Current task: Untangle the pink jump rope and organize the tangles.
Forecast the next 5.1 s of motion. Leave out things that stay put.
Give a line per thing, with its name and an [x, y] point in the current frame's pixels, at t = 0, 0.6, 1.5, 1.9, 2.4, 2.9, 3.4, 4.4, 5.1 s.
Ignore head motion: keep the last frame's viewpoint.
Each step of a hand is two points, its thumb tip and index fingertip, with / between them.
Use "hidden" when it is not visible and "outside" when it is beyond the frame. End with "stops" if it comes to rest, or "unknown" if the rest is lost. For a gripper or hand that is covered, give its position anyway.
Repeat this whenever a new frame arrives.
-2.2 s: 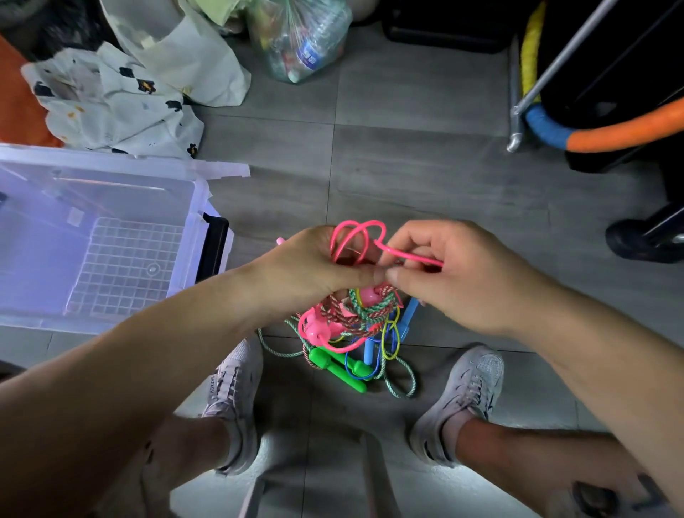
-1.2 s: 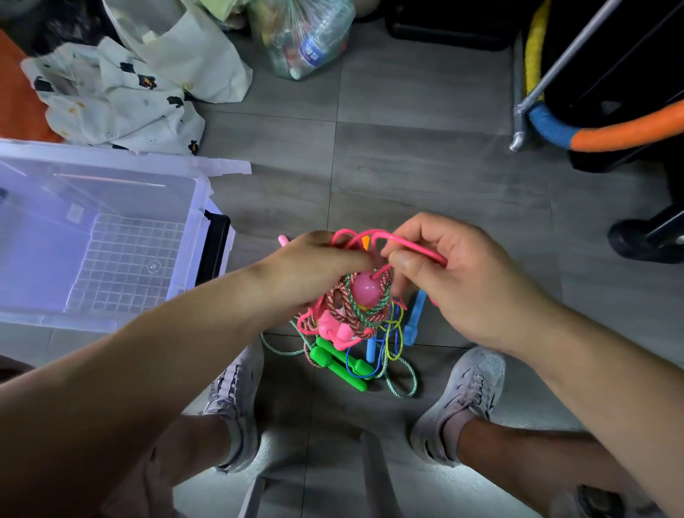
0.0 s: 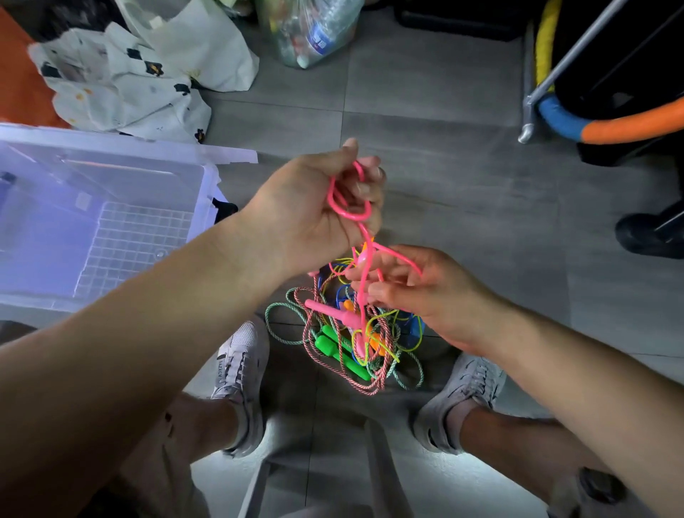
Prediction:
pink jump rope: [361, 251] [394, 244] [360, 257] [391, 252] [380, 289] [350, 293] [368, 281] [336, 216] [345, 202]
left hand: [361, 149]/[371, 164] [423, 290]/[390, 291] [364, 136]/[347, 171] [363, 237]/[374, 290] [377, 266]/[376, 280] [323, 197]/[329, 214] [379, 317]/[379, 301] [337, 171]/[343, 158] [343, 143]/[351, 146]
right hand: [370, 292]/[361, 278] [416, 217]/[418, 211] [338, 300]/[341, 300] [396, 227]/[392, 243] [409, 229]/[398, 255] [357, 295]/[351, 293] [394, 235]/[377, 245] [388, 240]/[376, 237] [374, 247]/[372, 239]

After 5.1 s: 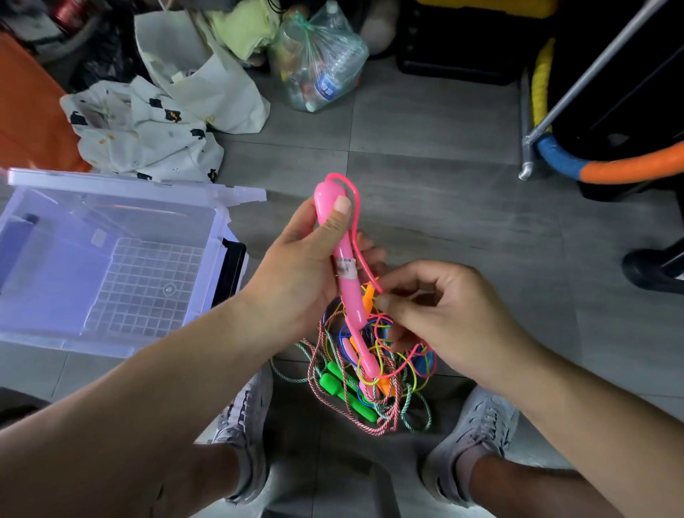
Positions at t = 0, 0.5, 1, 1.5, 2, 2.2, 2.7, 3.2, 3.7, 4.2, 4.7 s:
pink jump rope: [351, 256] [333, 262] [361, 259] [370, 275] [377, 270] [375, 269] [388, 282] [357, 256] [380, 268] [351, 257] [362, 279]
left hand: [348, 202]/[356, 203] [331, 198]/[339, 214] [362, 237]/[381, 213] [372, 252]/[378, 276] [391, 285]/[378, 285] [397, 285]/[379, 287] [407, 296]/[377, 313] [363, 217]/[365, 255] [394, 270]/[383, 285] [362, 229]/[359, 246] [383, 271]/[383, 261]
right hand: [379, 300]/[377, 293] [401, 301]/[411, 316] [423, 247]/[434, 247] [413, 250]/[404, 247] [410, 249]/[422, 253] [415, 246]/[427, 252] [413, 250]/[416, 249] [416, 258]/[413, 260] [411, 250]/[415, 253] [427, 273]/[416, 271] [404, 245]/[379, 255]

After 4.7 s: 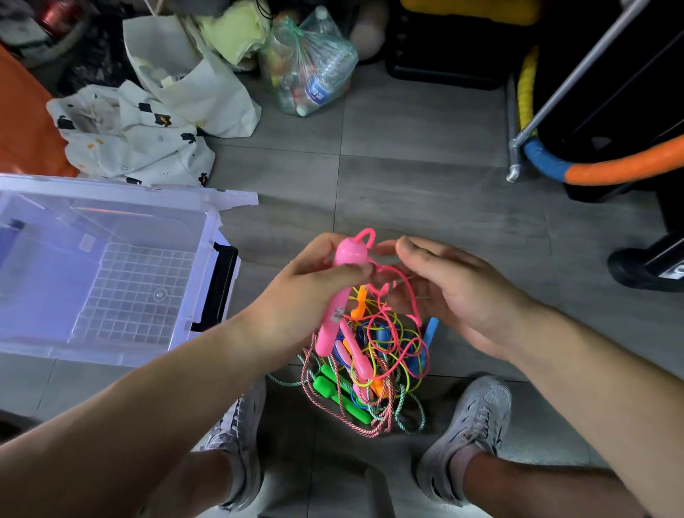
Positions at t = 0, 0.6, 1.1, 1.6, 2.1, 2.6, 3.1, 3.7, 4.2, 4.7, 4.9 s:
pink jump rope: [353, 280] [365, 305] [352, 289] [372, 301] [356, 308] [352, 299] [360, 306] [339, 276] [360, 302] [348, 286] [349, 287]
left hand: [374, 272]/[374, 263] [388, 252]/[386, 278] [368, 251]/[374, 258] [392, 252]/[393, 276] [356, 232]/[399, 260] [366, 260]/[388, 235] [382, 286]/[399, 292] [354, 240]/[362, 218] [381, 266]/[403, 283] [350, 230]/[376, 230] [346, 223]/[369, 233]
right hand: [394, 246]/[369, 256] [340, 339]/[351, 324] [385, 299]/[381, 309] [408, 237]/[403, 230] [386, 248]/[388, 270] [393, 320]/[394, 323] [422, 237]/[426, 229] [380, 311]/[398, 326] [399, 263]/[407, 258] [367, 308]/[385, 329] [375, 326]/[392, 334]

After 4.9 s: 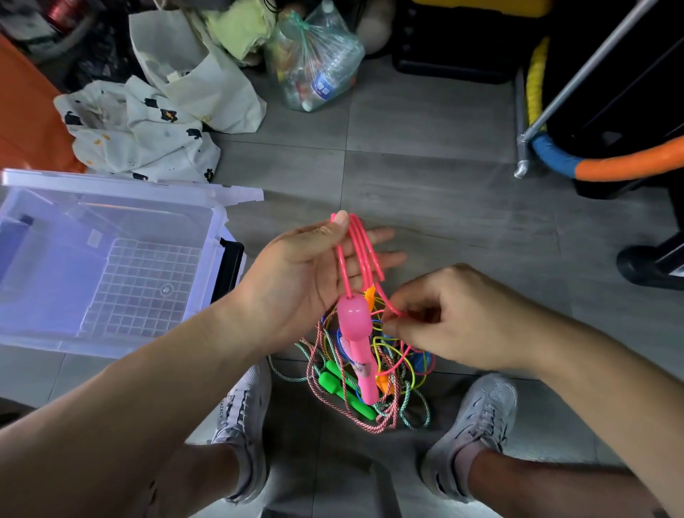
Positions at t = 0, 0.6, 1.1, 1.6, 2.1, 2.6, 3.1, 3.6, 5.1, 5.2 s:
pink jump rope: [358, 283] [367, 295] [349, 260] [390, 286] [337, 238] [329, 233] [379, 291] [351, 252] [322, 246] [320, 243]
left hand: [355, 219]/[377, 229] [380, 249]/[415, 272] [333, 191]/[381, 217] [411, 294]/[414, 314] [323, 192]/[356, 187] [339, 202]/[352, 207] [405, 294]/[410, 309] [342, 204]/[383, 206] [324, 206]/[353, 211] [311, 190]/[343, 200]
right hand: [383, 322]/[401, 330] [408, 242]/[415, 247] [375, 319]/[392, 326] [416, 266]/[420, 251] [388, 281]/[389, 298] [371, 316]/[372, 314] [407, 261]/[423, 249] [380, 290]/[367, 297] [407, 289]/[407, 286] [417, 280]/[419, 283]

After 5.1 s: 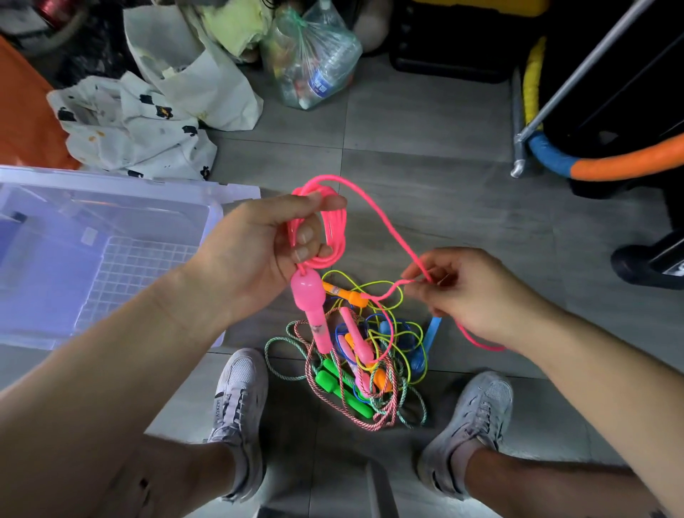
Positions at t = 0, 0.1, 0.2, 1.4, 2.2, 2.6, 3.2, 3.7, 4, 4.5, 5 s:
pink jump rope: [318, 244] [316, 240] [309, 235] [317, 234] [349, 287] [305, 217] [362, 284] [357, 280] [362, 283] [362, 280] [349, 280]
left hand: [320, 203]/[349, 208] [307, 187]/[339, 198] [299, 172]/[332, 189] [298, 171]/[343, 193] [357, 244]/[368, 265] [279, 166]/[315, 175] [379, 282]/[373, 295] [370, 260]/[394, 263] [374, 257]/[403, 257] [370, 238]/[387, 247] [348, 223]/[371, 231]
right hand: [404, 287]/[403, 284] [413, 278]/[415, 281] [421, 278]/[421, 290] [374, 286]/[367, 297] [407, 252]/[419, 272] [374, 299]/[383, 320] [392, 281]/[403, 294] [402, 238]/[397, 267] [403, 241]/[390, 259] [393, 249]/[394, 260] [382, 258]/[384, 276]

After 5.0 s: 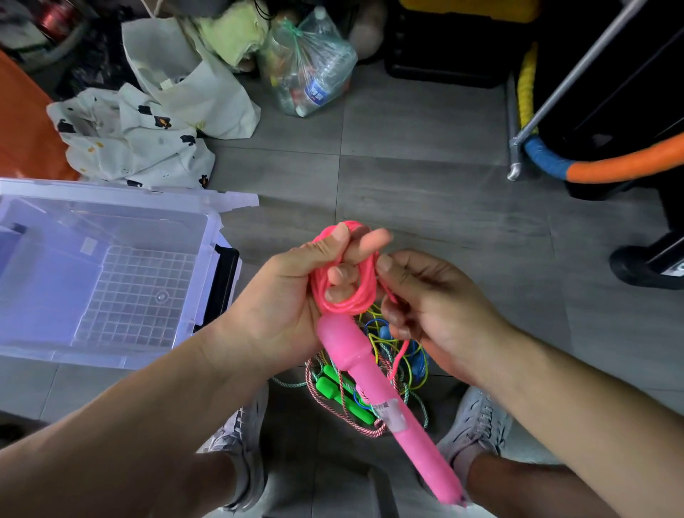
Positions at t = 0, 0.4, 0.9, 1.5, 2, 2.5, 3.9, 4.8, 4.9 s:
pink jump rope: [345, 288] [345, 281] [361, 308] [345, 270] [376, 317] [333, 257] [371, 343] [369, 330] [365, 317]
left hand: [343, 232]/[366, 240] [366, 240]/[381, 258] [383, 252]/[404, 307] [317, 204]/[377, 243] [350, 233]/[411, 326] [251, 169]/[350, 208] [392, 342]/[354, 348] [399, 314]/[370, 331] [386, 292]/[373, 316]
right hand: [377, 265]/[380, 284] [364, 340]/[397, 345] [398, 277]/[413, 268] [365, 329]/[386, 337] [425, 251]/[435, 249] [370, 288]/[359, 302] [404, 308]/[399, 307] [399, 292]/[378, 271] [393, 315]/[375, 285]

